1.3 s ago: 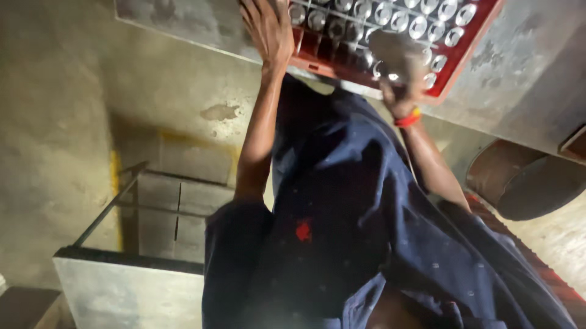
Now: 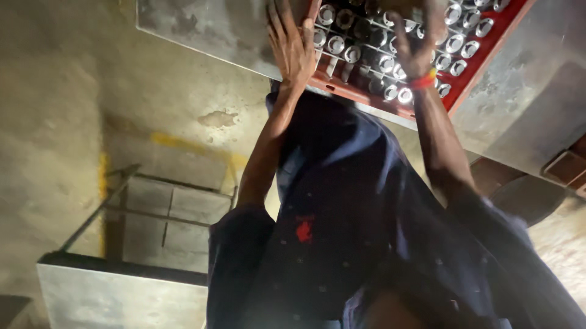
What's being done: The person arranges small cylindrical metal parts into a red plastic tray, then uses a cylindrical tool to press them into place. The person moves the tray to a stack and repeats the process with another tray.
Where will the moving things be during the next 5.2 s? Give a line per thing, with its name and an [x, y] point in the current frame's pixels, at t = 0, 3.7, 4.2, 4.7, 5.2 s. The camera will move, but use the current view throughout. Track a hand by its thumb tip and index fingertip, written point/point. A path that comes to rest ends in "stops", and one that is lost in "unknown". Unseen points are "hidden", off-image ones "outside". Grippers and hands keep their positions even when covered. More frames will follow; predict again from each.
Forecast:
red plastic tray of metal cylinders: [403, 44] [399, 50] [397, 52] [393, 53] [393, 59]
beige cylindrical pressing tool: [406, 7] hidden hidden hidden [390, 44]
left hand: [309, 16]/outside [323, 39]/[306, 7] [320, 33]/[306, 1] [320, 38]/[305, 7] [320, 40]/[306, 12]

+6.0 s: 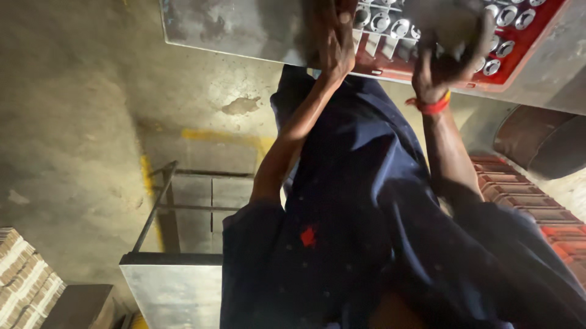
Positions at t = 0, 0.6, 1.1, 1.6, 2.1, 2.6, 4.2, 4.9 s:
red plastic tray of metal cylinders: [440, 27] [437, 34] [443, 27] [459, 17] [459, 17] [459, 17] outside [423, 14]
beige cylindrical pressing tool: [451, 26] [421, 32] [420, 43] [403, 14] outside outside hidden hidden
left hand: [347, 15]/outside [343, 27]/outside [327, 28]/outside [272, 20]/outside [293, 135]/[279, 130] [274, 135]/[268, 131] outside outside
right hand: [421, 41]/[469, 22] [408, 57]/[445, 36] [405, 66]/[438, 38] [393, 33]/[417, 3] outside outside outside [434, 33]/[431, 23]

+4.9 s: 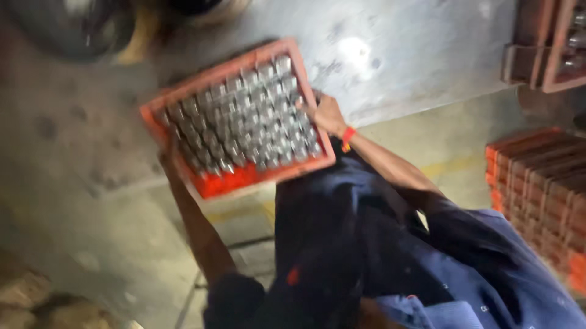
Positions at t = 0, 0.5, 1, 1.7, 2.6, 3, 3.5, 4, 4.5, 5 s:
red plastic tray of metal cylinders: [240, 119] [294, 126] [317, 127] [554, 19] outside [585, 11] outside outside outside outside
left hand: [170, 123]/[171, 123] [213, 154]/[212, 145] [233, 151]/[234, 148] [429, 65]/[412, 55] [492, 22]/[476, 16] [491, 33]/[476, 23] outside [535, 31]/outside [532, 28]/outside [533, 13]/outside
right hand: [295, 103]/[301, 91] [347, 106]/[353, 106] [368, 100]/[371, 103] outside outside outside outside outside outside outside

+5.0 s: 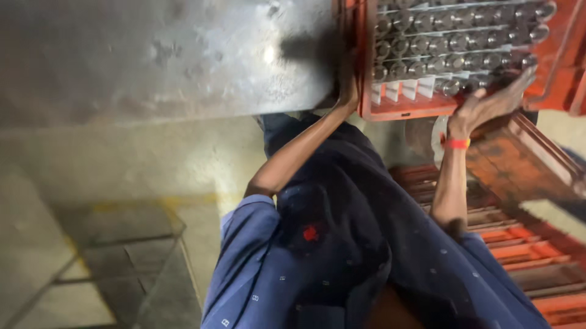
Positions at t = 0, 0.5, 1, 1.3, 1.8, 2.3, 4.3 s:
red plastic tray of metal cylinders: hidden hidden hidden hidden hidden outside [41, 83]
left hand: [367, 51]/[346, 20] [217, 186]/[204, 201] [237, 209]/[244, 217] [157, 228]/[166, 224] [53, 178]/[56, 176] [69, 210]/[78, 213] [6, 144]/[6, 138]
right hand: [485, 89]/[537, 70] [320, 136]/[316, 109] [241, 139]/[229, 120] [175, 165]/[167, 148] [81, 162]/[72, 146] outside [51, 79]/[44, 69]

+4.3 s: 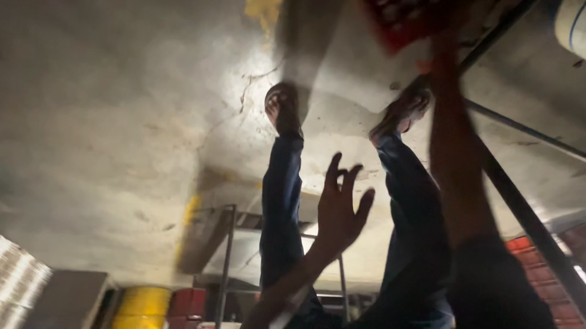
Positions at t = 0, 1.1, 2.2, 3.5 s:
red plastic tray of metal cylinders: [407, 16] [346, 107] outside outside
right hand: [422, 14]/outside [356, 148]/[353, 141] outside outside

